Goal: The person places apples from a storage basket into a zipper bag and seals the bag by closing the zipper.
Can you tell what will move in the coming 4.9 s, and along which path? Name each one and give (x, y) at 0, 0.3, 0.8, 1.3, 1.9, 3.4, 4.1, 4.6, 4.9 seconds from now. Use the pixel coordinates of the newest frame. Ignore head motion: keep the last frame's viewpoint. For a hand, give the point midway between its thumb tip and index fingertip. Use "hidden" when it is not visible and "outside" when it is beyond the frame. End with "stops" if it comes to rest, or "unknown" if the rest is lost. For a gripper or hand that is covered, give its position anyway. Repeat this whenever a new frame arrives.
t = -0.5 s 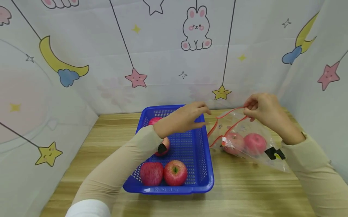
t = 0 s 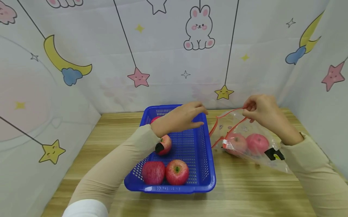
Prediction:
left hand: (202, 119) (199, 119) (193, 121) (186, 125) (181, 126) (168, 141) (164, 144) stops

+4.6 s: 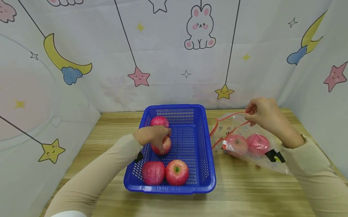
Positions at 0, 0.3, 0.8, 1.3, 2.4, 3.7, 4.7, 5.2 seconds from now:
red-yellow apple: (162, 145) (161, 146) (161, 146) (161, 146) (168, 138) (181, 128) (193, 126) (205, 127)
left hand: (163, 145) (164, 144) (163, 145) (163, 145) (169, 137) (182, 127) (193, 126) (204, 127)

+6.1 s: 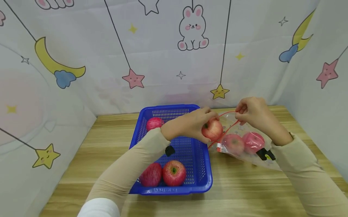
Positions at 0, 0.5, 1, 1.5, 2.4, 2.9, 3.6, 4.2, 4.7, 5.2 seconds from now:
clear zipper bag with red seal: (245, 139) (245, 140) (245, 141) (244, 141) (244, 141) (245, 139) (246, 138) (248, 134) stops
red-yellow apple: (212, 130) (215, 128) (222, 138) stops
left hand: (211, 130) (212, 130) (213, 127) (204, 125) (186, 130) (182, 135) (180, 139) (180, 142) (180, 146) (180, 153)
right hand: (232, 114) (231, 115) (230, 117) (228, 119) (230, 115) (233, 111) (237, 107) (241, 103) (246, 101) (247, 99)

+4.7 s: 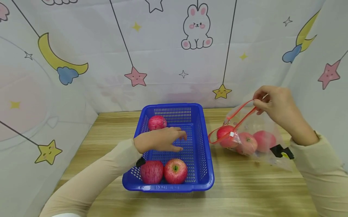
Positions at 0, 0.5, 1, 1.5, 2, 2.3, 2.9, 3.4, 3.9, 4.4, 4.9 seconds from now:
clear zipper bag with red seal: (252, 133) (251, 132) (250, 131) (249, 130) (248, 130) (247, 132) (245, 133) stops
left hand: (181, 145) (181, 153) (181, 156) (181, 161) (181, 164) (180, 167) (179, 170) (178, 171) (178, 171) (178, 170) (179, 165)
right hand: (249, 102) (250, 100) (251, 98) (251, 97) (248, 99) (245, 102) (239, 105) stops

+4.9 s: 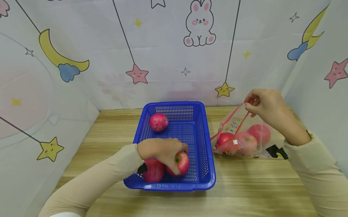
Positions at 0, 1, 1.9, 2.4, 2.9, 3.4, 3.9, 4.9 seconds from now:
red-yellow apple: (178, 163) (195, 144) (220, 134) (222, 129) (225, 128) (228, 129) (239, 126) (239, 126)
left hand: (180, 163) (196, 145) (220, 134) (223, 129) (225, 127) (228, 130) (221, 127) (202, 121)
right hand: (241, 105) (241, 105) (238, 106) (238, 107) (236, 109) stops

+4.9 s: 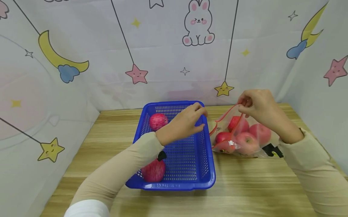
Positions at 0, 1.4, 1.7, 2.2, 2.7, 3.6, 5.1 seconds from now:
left hand: (201, 120) (173, 116) (169, 116) (163, 117) (161, 119) (160, 120) (164, 120)

